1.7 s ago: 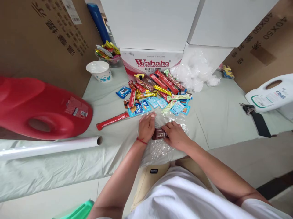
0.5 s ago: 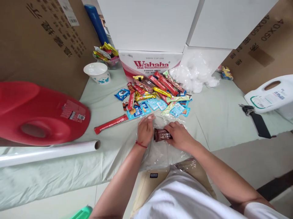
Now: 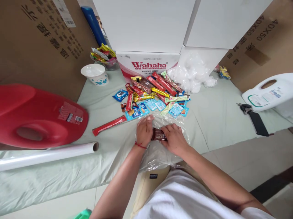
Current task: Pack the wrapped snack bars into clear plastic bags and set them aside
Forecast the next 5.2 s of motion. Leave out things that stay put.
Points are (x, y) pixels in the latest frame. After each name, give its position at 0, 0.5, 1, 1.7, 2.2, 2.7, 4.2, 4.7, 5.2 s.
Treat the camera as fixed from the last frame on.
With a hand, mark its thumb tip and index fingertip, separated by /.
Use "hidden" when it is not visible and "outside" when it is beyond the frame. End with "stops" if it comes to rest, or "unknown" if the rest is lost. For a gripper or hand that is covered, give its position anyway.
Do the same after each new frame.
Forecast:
dark brown wrapped snack bar: (160, 134) (169, 134) (161, 137) (161, 137) (161, 136) (164, 140) (162, 139) stops
clear plastic wrap sheet: (161, 143) (162, 144) (161, 145) (162, 145) (161, 145) (161, 144) (161, 143) (161, 142) (157, 136)
left hand: (150, 118)/(157, 118) (150, 117)/(157, 118) (149, 117)/(156, 118) (148, 117)/(155, 118) (148, 117)/(154, 118) (148, 117)/(155, 118) (144, 117)/(153, 116) (148, 125)/(151, 123) (138, 156)/(143, 136)
right hand: (161, 141)/(161, 131) (171, 140)/(169, 129) (161, 145)/(161, 132) (163, 143)/(161, 132) (158, 144)/(161, 130) (167, 145)/(162, 134) (169, 158)/(165, 145) (177, 158)/(170, 159) (170, 133)/(167, 135)

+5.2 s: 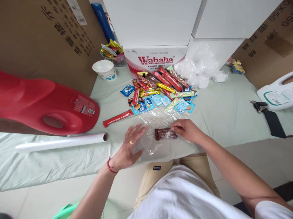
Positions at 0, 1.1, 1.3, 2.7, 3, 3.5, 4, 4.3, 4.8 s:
dark brown wrapped snack bar: (165, 133) (169, 132) (169, 133) (164, 131) (165, 132) (169, 133) (163, 132) (160, 131) (164, 130)
clear plastic wrap sheet: (161, 131) (166, 125) (165, 127) (162, 136) (164, 135) (171, 133) (165, 132) (160, 131) (164, 130)
left hand: (142, 148)/(147, 130) (166, 137)/(173, 132) (162, 134)/(168, 131) (147, 136)/(146, 130) (152, 133)/(150, 138) (167, 138)/(167, 128) (166, 138)/(168, 133) (159, 146)/(167, 139) (165, 147)/(169, 133)
right hand: (174, 129)/(171, 130) (170, 115)/(170, 111) (163, 111)/(163, 109) (165, 152)/(168, 150) (164, 150)/(166, 149) (181, 126)/(184, 125) (169, 128)/(172, 131) (162, 135)/(159, 130) (165, 151)/(161, 139)

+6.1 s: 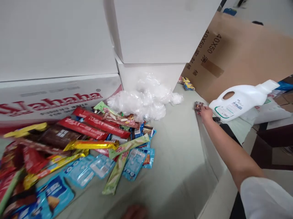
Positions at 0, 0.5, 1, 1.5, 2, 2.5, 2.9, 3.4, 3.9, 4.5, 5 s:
dark brown wrapped snack bar: (199, 108) (190, 95) (182, 84) stops
clear plastic wrap sheet: (199, 108) (190, 95) (182, 84) stops
clear plastic wrap sheet: (157, 111) (157, 111) (157, 111) (163, 131) (136, 185) (142, 188) (143, 192) (140, 182) (143, 189) (133, 186) (132, 184)

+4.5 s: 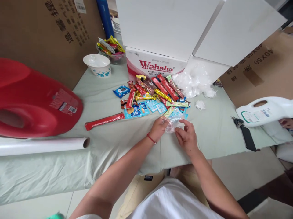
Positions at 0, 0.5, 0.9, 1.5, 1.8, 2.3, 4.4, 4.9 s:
clear plastic wrap sheet: (173, 123) (174, 121) (176, 127) (175, 125) (175, 124) (180, 126) (167, 123) (167, 132)
left hand: (172, 120)/(168, 123) (165, 116)/(161, 117) (170, 121)/(166, 121) (171, 118)/(167, 118) (171, 117)/(166, 117) (178, 130)/(175, 126) (149, 122)/(156, 126) unknown
right hand: (177, 131)/(173, 131) (185, 143)/(181, 142) (203, 121)/(198, 120) (191, 121)/(188, 120) (191, 123)/(186, 121) (186, 128)/(184, 126) (189, 135)/(184, 131) (179, 140)/(180, 136)

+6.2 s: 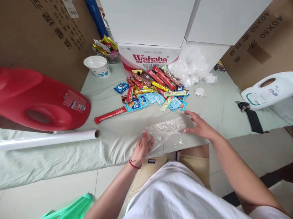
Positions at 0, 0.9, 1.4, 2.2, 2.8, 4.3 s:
clear plastic wrap sheet: (167, 132) (166, 143) (168, 138) (157, 130) (160, 127) (165, 133)
left hand: (145, 130)/(151, 147) (145, 138)/(156, 158) (148, 148)/(144, 156) (151, 125)/(156, 126) (148, 117)/(151, 115) (148, 119)/(149, 114)
right hand: (183, 129)/(183, 112) (169, 131)/(167, 129) (166, 114)/(170, 114) (136, 111)/(133, 109) (170, 119)/(173, 116) (178, 108)/(180, 109)

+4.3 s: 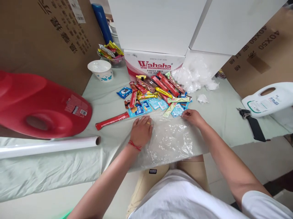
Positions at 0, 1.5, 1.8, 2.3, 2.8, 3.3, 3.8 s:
light green wrapped snack bars: (175, 103) (175, 118) (162, 132) (157, 133) (163, 134) stops
right hand: (182, 114)/(184, 115) (183, 124)/(183, 122) (170, 137)/(170, 132) (164, 137)/(163, 133) (174, 109)/(172, 109) (178, 89)/(179, 88) (176, 84)/(176, 84)

